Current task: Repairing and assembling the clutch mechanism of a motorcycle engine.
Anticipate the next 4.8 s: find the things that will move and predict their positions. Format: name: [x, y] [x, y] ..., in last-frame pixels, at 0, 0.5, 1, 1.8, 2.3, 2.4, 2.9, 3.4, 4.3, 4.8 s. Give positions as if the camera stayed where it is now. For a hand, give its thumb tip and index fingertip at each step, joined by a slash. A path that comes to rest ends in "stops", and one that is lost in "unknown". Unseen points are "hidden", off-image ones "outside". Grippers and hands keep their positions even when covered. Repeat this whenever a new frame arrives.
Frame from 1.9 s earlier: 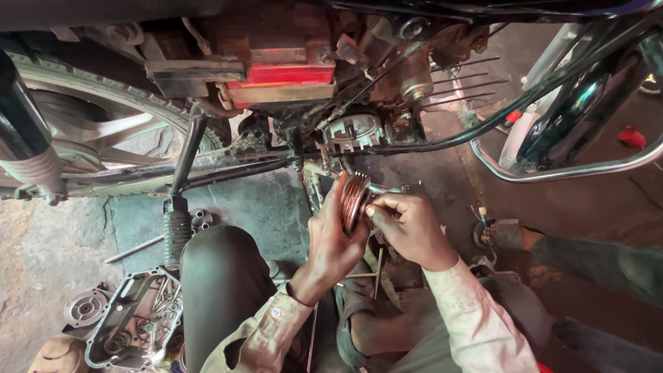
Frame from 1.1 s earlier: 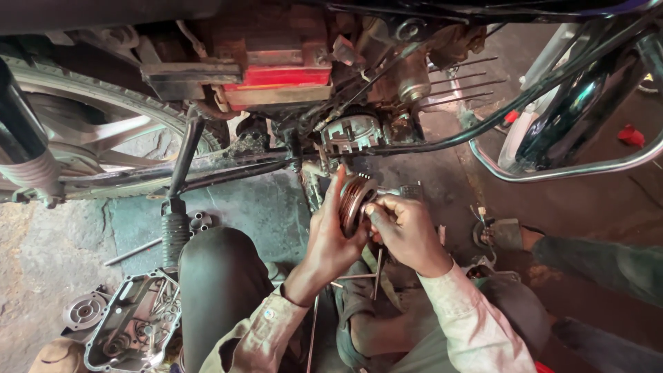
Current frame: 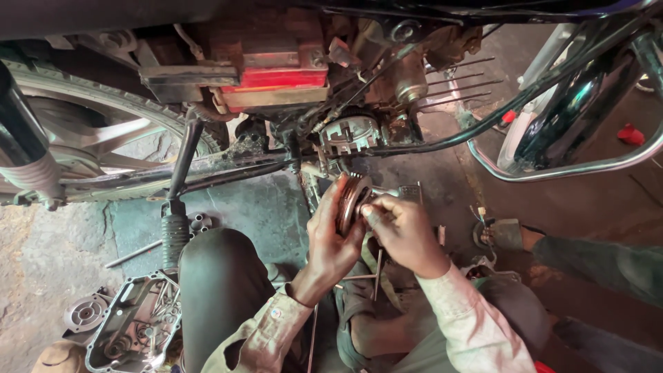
round clutch plate and hub assembly: [354, 204] [353, 204] [351, 204] [349, 204] [342, 202] [344, 203] [343, 203] [343, 204] [352, 219] [352, 215]
left hand: [360, 216]/[342, 177] [357, 215]/[340, 177] [356, 218]/[336, 178] [357, 218]/[331, 175] [352, 213]/[318, 169] [354, 211]/[318, 168] [352, 212]/[317, 167] [353, 213]/[317, 168] [337, 221]/[337, 176] [335, 211]/[331, 172]
right hand: [365, 213]/[366, 214] [363, 215]/[365, 212] [362, 214]/[365, 210] [363, 216]/[364, 213] [374, 215]/[379, 216] [369, 215]/[374, 214] [367, 218]/[371, 211] [367, 221]/[367, 212] [361, 243]/[356, 200] [351, 255]/[369, 175]

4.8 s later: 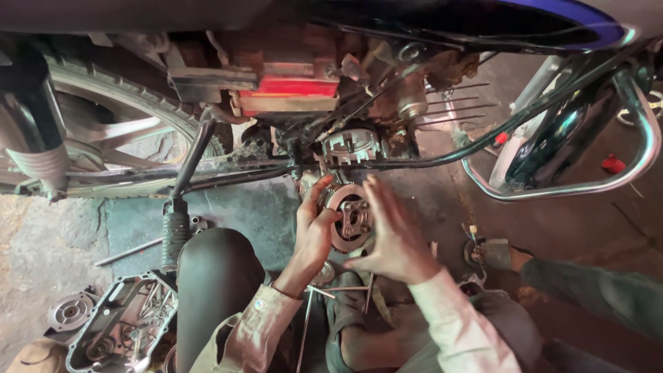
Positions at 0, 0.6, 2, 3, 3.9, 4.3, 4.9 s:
round clutch plate and hub assembly: [350, 218] [355, 223] [348, 164] stops
left hand: [335, 214]/[331, 176] [341, 201]/[367, 202] [337, 168]/[323, 163] [337, 167]/[317, 153] [339, 167]/[318, 148] [340, 174]/[326, 144] [339, 167]/[328, 142]
right hand: [349, 256]/[370, 180] [344, 258]/[358, 183] [358, 155]/[360, 154] [370, 150]/[347, 153] [359, 158]/[387, 150] [360, 154]/[376, 153] [366, 152]/[377, 154]

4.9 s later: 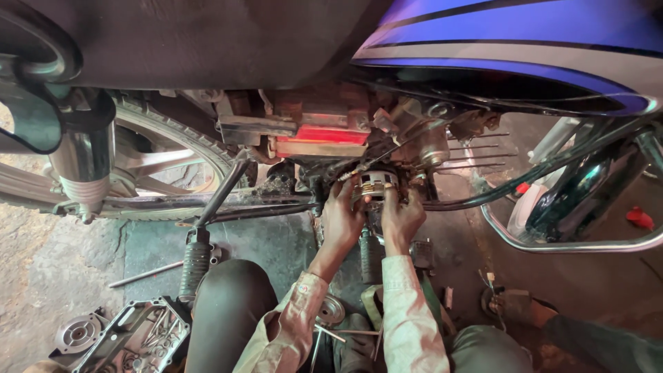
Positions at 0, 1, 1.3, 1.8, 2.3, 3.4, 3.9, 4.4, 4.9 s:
left hand: [365, 198]/[358, 173] [378, 195]/[354, 173] [372, 188]/[355, 171] [368, 189]/[353, 174] [363, 197]/[353, 176] [355, 199]/[349, 178] [356, 196]/[345, 183] [355, 203]/[341, 194] [358, 201]/[344, 195]
right hand: [391, 186]/[401, 188] [384, 197]/[400, 180] [385, 197]/[403, 178] [383, 196]/[400, 179] [384, 197]/[403, 181] [362, 198]/[370, 190] [359, 195]/[396, 178] [362, 192]/[393, 185] [378, 195]/[400, 178]

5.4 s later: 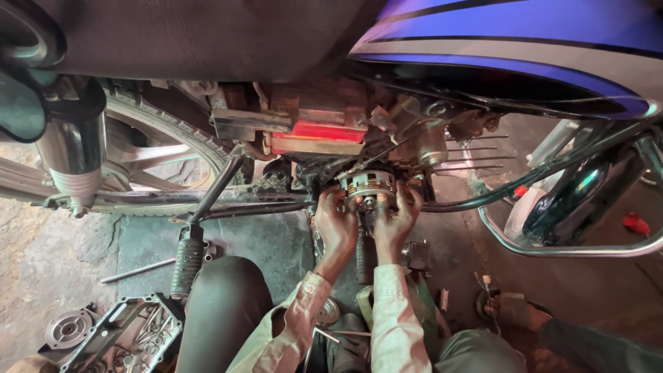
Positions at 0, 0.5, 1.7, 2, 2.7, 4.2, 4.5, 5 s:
left hand: [357, 198]/[344, 194] [356, 195]/[350, 200] [352, 202]/[350, 182] [360, 197]/[352, 174] [369, 194]/[367, 174] [366, 190]/[360, 172] stops
right hand: [380, 195]/[399, 181] [381, 196]/[402, 187] [367, 195]/[393, 198] [364, 195]/[403, 193] [400, 199]/[393, 192] [378, 200]/[392, 191] [380, 202]/[384, 196] [385, 198]/[398, 193]

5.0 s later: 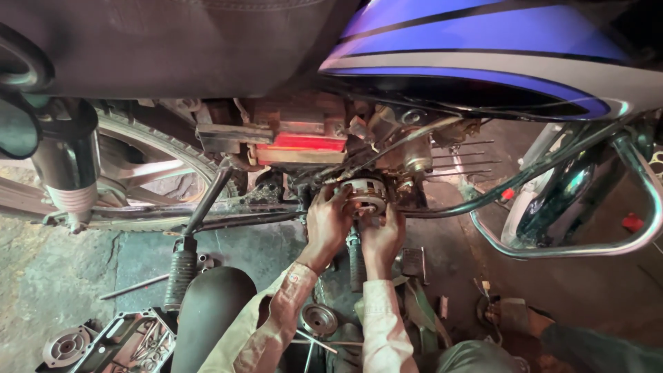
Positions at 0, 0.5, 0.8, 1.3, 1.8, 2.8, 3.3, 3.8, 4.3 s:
round clutch plate and hub assembly: [366, 200] [363, 201] [364, 201] [366, 201] [366, 202] [364, 201] [367, 202] [365, 204] [356, 242]
left hand: [355, 203]/[349, 185] [354, 204]/[350, 187] [354, 204]/[351, 187] [355, 203]/[351, 186] [360, 204]/[353, 187] [359, 205]/[353, 187] [357, 206]/[353, 188] [360, 210]/[351, 192] [349, 219]/[357, 201]
right hand: [375, 208]/[388, 202] [366, 194]/[379, 197] [370, 193]/[378, 194] [373, 214]/[386, 206] [374, 207]/[388, 202] [375, 195]/[380, 195] [364, 212]/[383, 206] [374, 212]/[384, 204] [382, 215]/[370, 202]

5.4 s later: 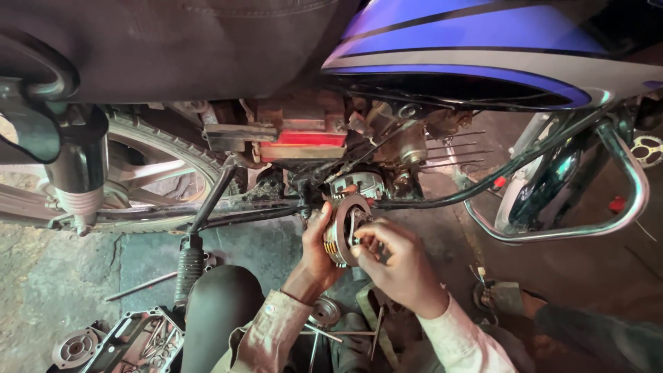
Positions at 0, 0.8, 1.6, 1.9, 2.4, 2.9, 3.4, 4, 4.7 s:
round clutch plate and hub assembly: [347, 231] [352, 233] [361, 228] [362, 226] [359, 223] stops
left hand: [323, 202]/[354, 189] [337, 211]/[370, 209] [368, 247]/[361, 200] [367, 247]/[356, 196] [365, 242]/[352, 194] [365, 240]/[352, 192] [364, 239]/[350, 190] stops
right hand: [357, 245]/[359, 236] [365, 234]/[366, 230] [372, 231]/[375, 230] [374, 235]/[374, 229] [374, 235]/[374, 230] [374, 236]/[374, 231] [375, 233]/[374, 231] [372, 229]/[371, 230] [370, 228]/[372, 225]

